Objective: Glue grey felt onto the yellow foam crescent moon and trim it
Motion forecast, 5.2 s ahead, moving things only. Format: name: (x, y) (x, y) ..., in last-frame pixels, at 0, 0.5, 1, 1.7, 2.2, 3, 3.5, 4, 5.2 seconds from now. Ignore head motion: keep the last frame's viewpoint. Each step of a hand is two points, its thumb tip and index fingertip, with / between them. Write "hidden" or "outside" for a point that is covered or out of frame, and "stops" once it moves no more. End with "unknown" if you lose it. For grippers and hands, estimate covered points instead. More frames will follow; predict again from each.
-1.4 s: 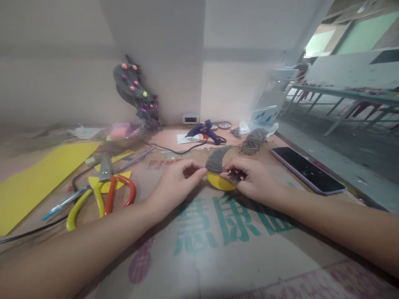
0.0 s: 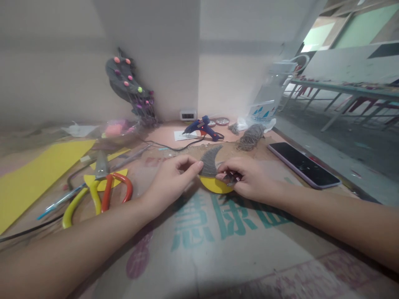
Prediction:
small dark thread snips: (231, 177) (232, 172) (222, 168) (216, 171) (217, 171) (227, 160) (222, 166) (218, 170) (229, 161)
right hand: (221, 177)/(218, 177) (223, 172)/(217, 172) (219, 173)/(215, 166) (219, 171)/(214, 169) (220, 171)/(216, 169) (224, 164)/(219, 160) (221, 169)/(218, 164) (218, 172)/(219, 170) (222, 166)/(220, 160)

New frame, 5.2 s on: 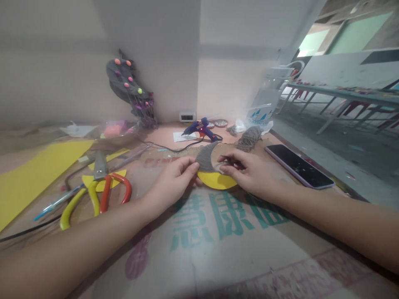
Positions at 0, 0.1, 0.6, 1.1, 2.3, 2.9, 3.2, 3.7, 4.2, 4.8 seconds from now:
yellow foam crescent moon partly covered in grey: (208, 173) (209, 175) (215, 178) (215, 177) (216, 179) (216, 178) (216, 178) (214, 174) (212, 176) (211, 178)
small dark thread snips: (228, 162) (224, 169) (230, 172) (226, 165) (217, 172) (216, 173) (217, 172) (230, 170) stops
left hand: (202, 164)/(204, 171) (204, 168)/(207, 174) (209, 178)/(212, 161) (208, 176)/(211, 165) (208, 178)/(214, 167) (209, 178)/(214, 167) (209, 177)/(213, 167) (208, 174)/(210, 156) (206, 172)/(201, 188) (207, 175)/(203, 186)
right hand: (220, 167)/(218, 161) (217, 173)/(216, 169) (218, 175)/(224, 180) (221, 171)/(218, 163) (220, 173)/(217, 170) (220, 173)/(217, 171) (220, 172)/(216, 170) (225, 172)/(219, 168) (229, 174)/(218, 171) (231, 176)/(217, 172)

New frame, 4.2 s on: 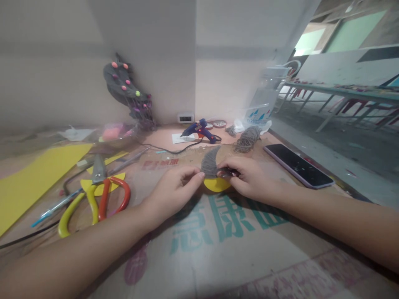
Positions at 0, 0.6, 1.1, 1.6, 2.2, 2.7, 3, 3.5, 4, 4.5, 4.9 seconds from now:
small dark thread snips: (229, 173) (229, 174) (229, 175) (222, 170) (220, 176) stops
left hand: (205, 174)/(200, 190) (206, 177)/(202, 188) (207, 176)/(203, 184) (206, 174)/(205, 185) (212, 184)/(212, 188) (209, 180)/(208, 187) stops
right hand: (229, 175)/(217, 172) (231, 177)/(216, 173) (230, 178)/(216, 175) (222, 177)/(215, 167) (220, 181)/(214, 173) (221, 175)/(216, 172) stops

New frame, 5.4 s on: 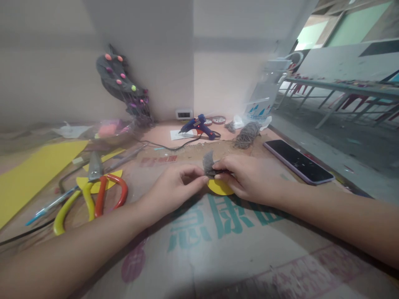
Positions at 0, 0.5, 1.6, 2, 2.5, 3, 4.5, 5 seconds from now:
yellow foam crescent moon partly covered in grey: (214, 179) (211, 174) (211, 173) (210, 172) (210, 175) (209, 178) (209, 181) (206, 170)
small dark thread snips: (218, 172) (223, 163) (230, 169) (229, 170) (228, 171) (227, 174) (229, 174) (232, 155)
left hand: (207, 179)/(208, 186) (205, 174)/(204, 181) (194, 157)/(198, 166) (198, 163)/(200, 169) (205, 168)/(205, 168) (203, 168)/(204, 170) (203, 167)/(194, 184) (195, 159)/(196, 173)
right hand: (220, 172)/(215, 170) (218, 170)/(217, 162) (216, 170)/(222, 176) (215, 170)/(222, 176) (214, 173)/(219, 176) (213, 177)/(215, 178) (215, 174)/(217, 179) (214, 157)/(213, 163)

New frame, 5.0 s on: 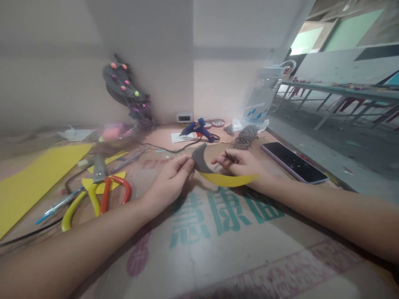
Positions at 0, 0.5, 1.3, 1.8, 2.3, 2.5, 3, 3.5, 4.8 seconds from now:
yellow foam crescent moon partly covered in grey: (206, 171) (213, 170) (209, 178) (212, 171) (206, 174) (207, 175) (209, 180) (204, 181) (205, 185)
small dark thread snips: (230, 157) (228, 160) (230, 174) (235, 168) (230, 176) (232, 173) (233, 174) (224, 162) (217, 174)
left hand: (196, 161)/(196, 174) (208, 177)/(207, 161) (197, 161)/(195, 165) (184, 151)/(186, 162) (201, 164)/(196, 174) (203, 166)/(193, 179) (208, 174)/(208, 177) (204, 172)/(191, 187) (205, 177)/(204, 182)
right hand: (214, 159)/(213, 165) (211, 165)/(218, 172) (214, 175)/(217, 182) (219, 166)/(223, 175) (215, 175)/(219, 182) (216, 173)/(217, 179) (216, 173)/(217, 180) (222, 168)/(210, 160) (221, 175)/(215, 171)

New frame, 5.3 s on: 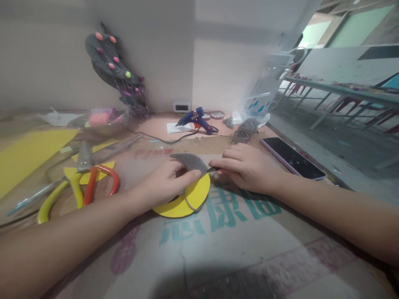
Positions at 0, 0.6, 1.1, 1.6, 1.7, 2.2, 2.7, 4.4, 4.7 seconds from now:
yellow foam crescent moon partly covered in grey: (201, 180) (202, 180) (202, 181) (202, 182) (203, 181) (203, 180) (208, 174) (206, 160) (203, 156)
small dark thread snips: (214, 169) (214, 168) (212, 169) (211, 171) (213, 166) (215, 164) (218, 148) hidden hidden
blue hot glue gun: (195, 118) (195, 118) (195, 118) (195, 118) (195, 118) (195, 118) (195, 118) (197, 116) (213, 109)
left hand: (202, 172)/(201, 176) (202, 172)/(204, 175) (199, 175)/(201, 181) (200, 176)/(204, 179) (200, 176)/(205, 179) (200, 174)/(204, 178) (204, 171)/(204, 171) (194, 153)/(190, 162) (188, 149)/(188, 155)
right hand: (218, 171)/(211, 167) (218, 172)/(209, 164) (215, 174)/(208, 166) (215, 172)/(208, 167) (218, 169)/(209, 163) (220, 165)/(212, 161) (219, 152)/(213, 145) (195, 126)/(201, 132) (206, 121)/(208, 124)

